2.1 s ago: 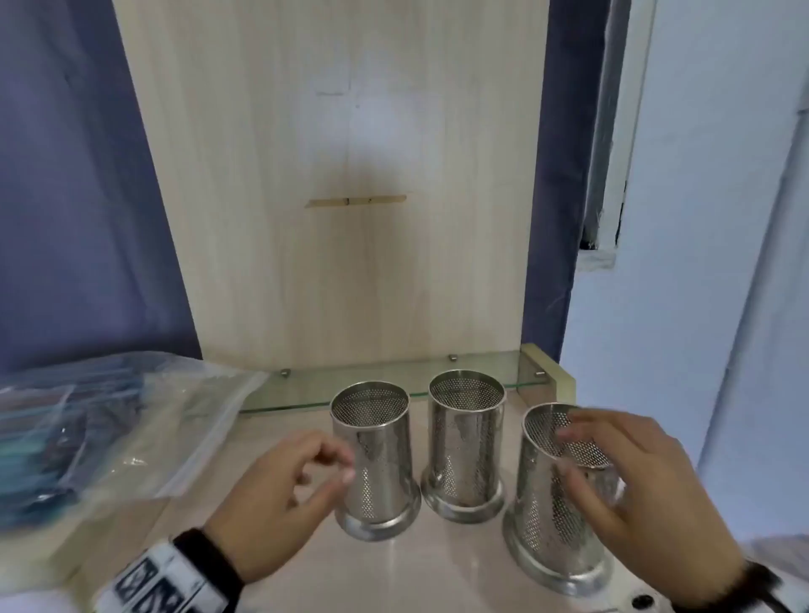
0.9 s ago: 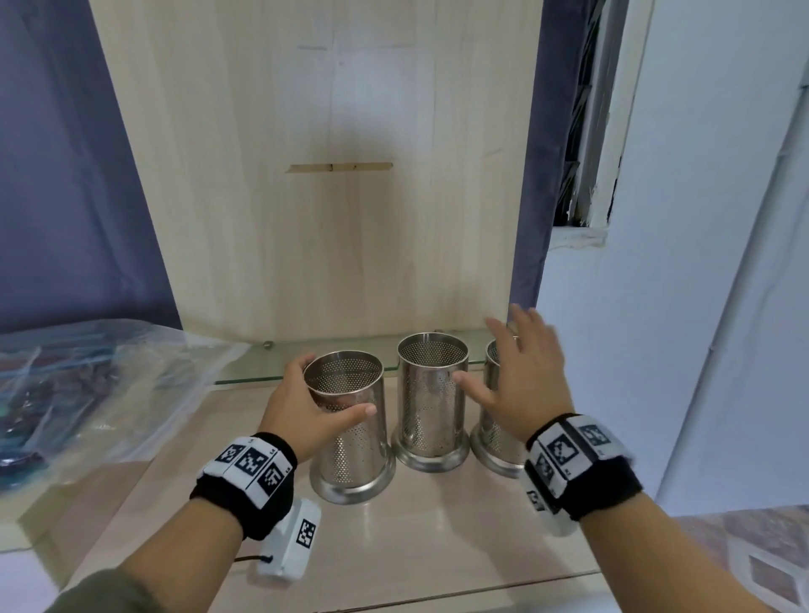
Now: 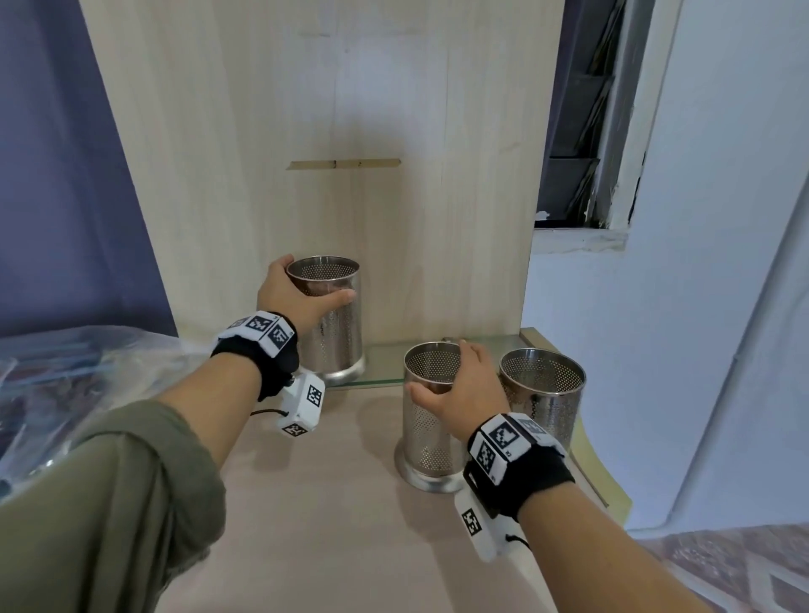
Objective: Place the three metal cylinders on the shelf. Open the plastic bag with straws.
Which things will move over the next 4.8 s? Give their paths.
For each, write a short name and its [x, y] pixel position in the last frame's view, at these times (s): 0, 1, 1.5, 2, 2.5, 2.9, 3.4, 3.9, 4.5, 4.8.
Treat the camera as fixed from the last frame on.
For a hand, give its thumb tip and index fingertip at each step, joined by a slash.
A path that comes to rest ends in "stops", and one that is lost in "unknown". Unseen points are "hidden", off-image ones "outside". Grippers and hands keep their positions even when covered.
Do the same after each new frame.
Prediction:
perforated metal cylinder: [434, 416] [397, 306] [395, 309] [399, 328] [399, 328] [399, 328] [399, 328] [399, 328] hidden hidden
perforated metal cylinder: [544, 402] [544, 402] [544, 402] [544, 402] [504, 449] [497, 446] [479, 513] stops
clear plastic bag of straws: [69, 392] [69, 392] [69, 392] [69, 392] [69, 392] outside outside [164, 532] [304, 457] [324, 442]
left hand: [353, 291]/[293, 256] [340, 302]/[301, 262] [341, 301]/[306, 269] [271, 331]/[212, 269] [177, 455]/[136, 380] [115, 405]/[121, 357] [149, 307]/[168, 312] [156, 126]/[185, 131] [286, 192]/[294, 188] [292, 200]/[302, 215]
right hand: [406, 382]/[461, 338] [381, 284]/[449, 243] [383, 288]/[443, 254] [463, 353]/[484, 322] [476, 394]/[529, 353] [471, 399]/[522, 358] [203, 454]/[263, 320] [272, 280]/[313, 219] [400, 238]/[383, 213] [392, 237]/[394, 242]

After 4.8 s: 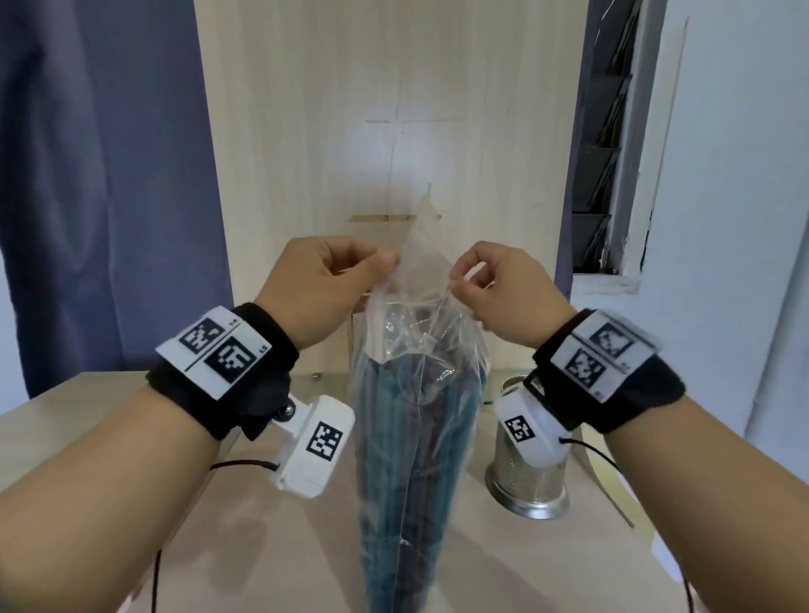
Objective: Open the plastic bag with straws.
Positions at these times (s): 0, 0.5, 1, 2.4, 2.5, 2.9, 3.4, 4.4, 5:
clear plastic bag of straws: [415, 423] [418, 433] [428, 438] [439, 443] [436, 444] [438, 442] stops
left hand: [392, 251]/[394, 261] [403, 258]/[418, 267] [435, 265]/[446, 267] [465, 288]/[457, 281] [450, 276]/[462, 272] [461, 280]/[462, 279] [470, 278]/[462, 284] [418, 287]/[427, 260] [421, 328]/[412, 275]
right hand: [451, 278]/[454, 281] [426, 252]/[433, 254] [442, 254]/[454, 250] [450, 271]/[456, 263] [450, 268]/[454, 258] [466, 265]/[448, 250] [448, 287]/[454, 254] [502, 281]/[496, 249] [495, 326]/[505, 303]

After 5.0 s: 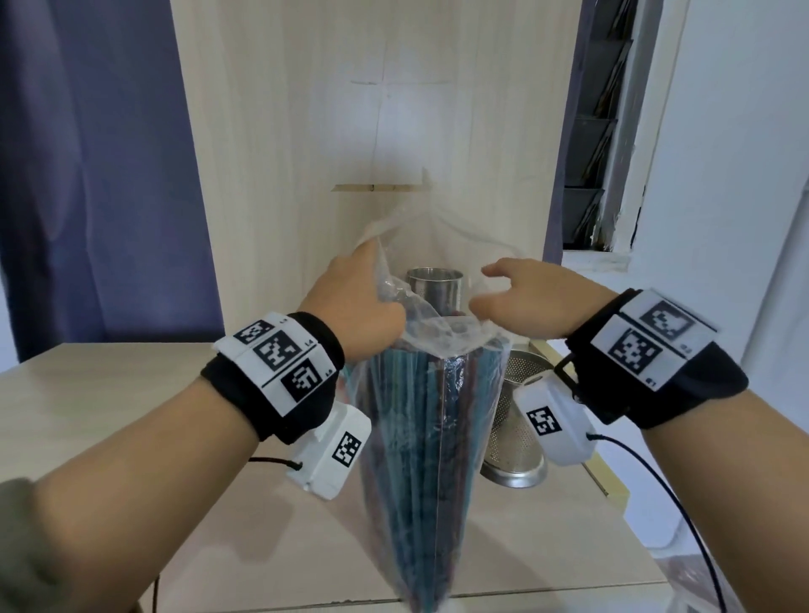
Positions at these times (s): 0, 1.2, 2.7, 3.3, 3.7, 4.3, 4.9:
clear plastic bag of straws: [425, 417] [398, 394] [413, 413] [398, 422] [395, 430] stops
left hand: [399, 297]/[391, 243] [399, 401]/[308, 269] [410, 401]/[379, 423] [383, 405]/[348, 309] [371, 429]/[385, 360] [373, 424]/[352, 313] [390, 423]/[341, 331]
right hand: [475, 296]/[487, 274] [401, 401]/[460, 267] [451, 342]/[472, 383] [441, 408]/[435, 339] [438, 416]/[428, 333] [419, 420]/[433, 324] [400, 407]/[447, 322]

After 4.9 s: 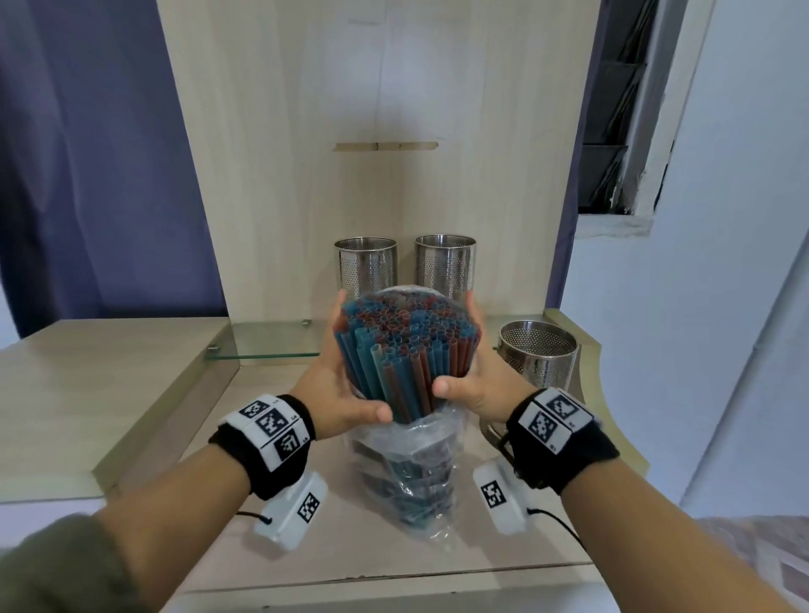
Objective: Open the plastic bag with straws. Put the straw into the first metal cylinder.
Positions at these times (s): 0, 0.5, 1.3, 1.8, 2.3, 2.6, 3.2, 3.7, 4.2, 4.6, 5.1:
perforated metal cylinder: [536, 367] [536, 367] [536, 367] [536, 367] [536, 367] [536, 367] [553, 417] [569, 432] [556, 418] [554, 414] [553, 412]
clear plastic bag of straws: [407, 407] [412, 412] [380, 422] [363, 438] [362, 443] [385, 458] [412, 447] stops
bunch of blue and red straws: hidden hidden hidden hidden hidden hidden hidden hidden hidden [445, 380] [452, 357]
left hand: [404, 400]/[347, 303] [423, 443]/[397, 340] [365, 431]/[341, 314] [364, 453]/[340, 321] [354, 465]/[377, 339] [387, 498]/[390, 363] [384, 475]/[365, 355] [412, 434]/[391, 378] [414, 412]/[401, 386] [454, 394]/[446, 378] [486, 359]/[469, 351]
right hand: [413, 383]/[461, 292] [419, 399]/[495, 288] [381, 358]/[440, 276] [430, 364]/[452, 299] [476, 431]/[474, 351] [532, 350]/[561, 300] [522, 389]/[550, 341] [549, 411]/[561, 347] [539, 395]/[564, 339] stops

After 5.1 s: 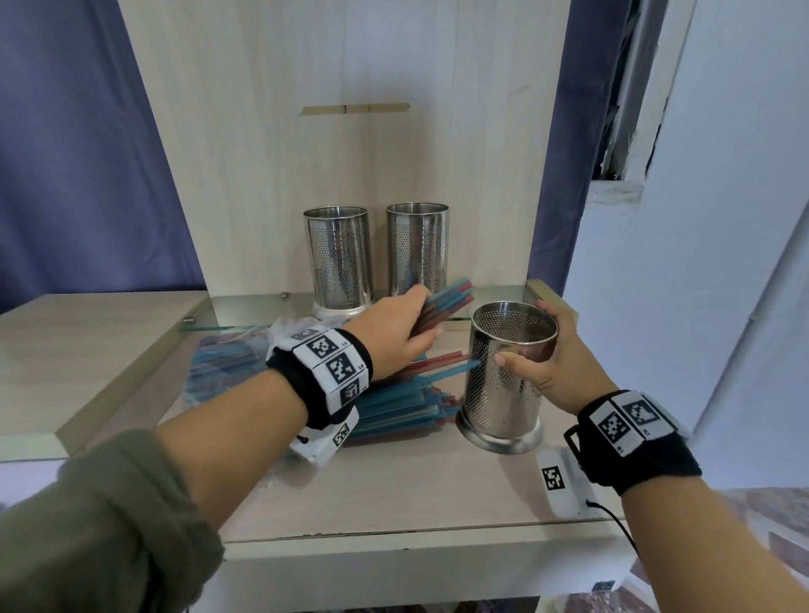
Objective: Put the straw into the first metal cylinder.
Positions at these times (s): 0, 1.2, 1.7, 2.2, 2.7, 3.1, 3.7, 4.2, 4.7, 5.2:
bunch of blue and red straws: [411, 322] [416, 254] [493, 341] [498, 353] [485, 354] [484, 355] [450, 358] [442, 368] [426, 368] [424, 351]
small bunch of blue and red straws: hidden hidden hidden [391, 349] [399, 262] [348, 171] [328, 214] [336, 290] [351, 311] hidden
left hand: [444, 325]/[429, 317] [437, 203]/[433, 201] [393, 414]/[385, 372] [397, 365]/[387, 355] [420, 268]/[412, 275] [369, 164]/[366, 179] [349, 196]/[352, 212] [341, 246]/[351, 266] [346, 258]/[365, 279] [364, 158]/[301, 85]
right hand: [500, 361]/[537, 304] [394, 318]/[400, 320] [455, 360]/[459, 363] [462, 372]/[463, 372] [450, 372]/[455, 379] [448, 375]/[453, 379] [413, 379]/[426, 372] [401, 397]/[411, 389] [370, 429]/[384, 401] [395, 396]/[390, 388]

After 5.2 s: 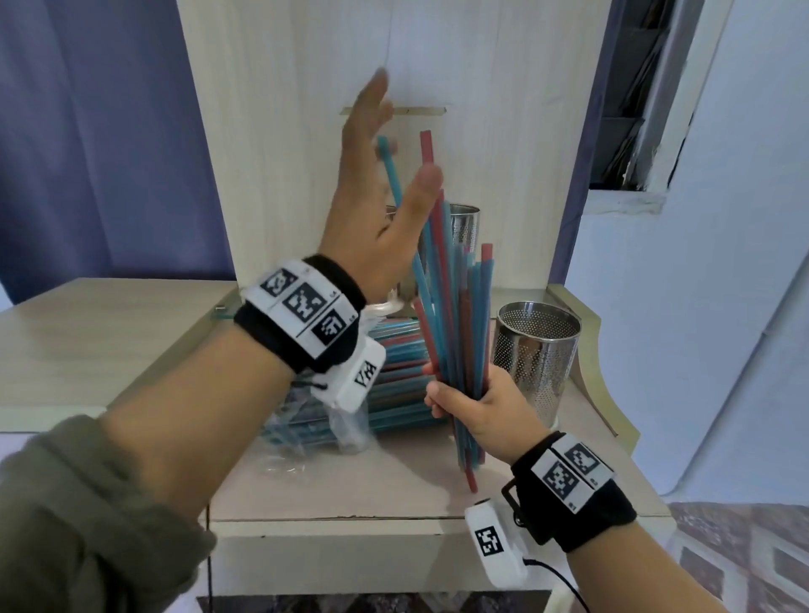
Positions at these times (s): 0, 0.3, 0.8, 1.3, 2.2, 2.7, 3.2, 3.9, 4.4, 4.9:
bunch of blue and red straws: [463, 344] [463, 340] [470, 354] [471, 368] [574, 249] [565, 279] [557, 290] stops
left hand: [443, 154]/[378, 86] [481, 203]/[492, 184] [497, 262]/[504, 196] [505, 301]/[508, 258] [549, 349]/[520, 301] [545, 353]/[523, 301] [459, 341]/[436, 310] [412, 382]/[392, 335] [410, 378]/[402, 349] [463, 330]/[446, 314]
right hand: [433, 386]/[428, 378] [427, 379]/[428, 368] [432, 378]/[435, 358] [433, 378]/[439, 370] [534, 250]/[530, 265] [524, 284]/[517, 297] [522, 325]/[525, 310] [523, 323]/[534, 304] [468, 409]/[488, 385] [416, 407]/[432, 367]

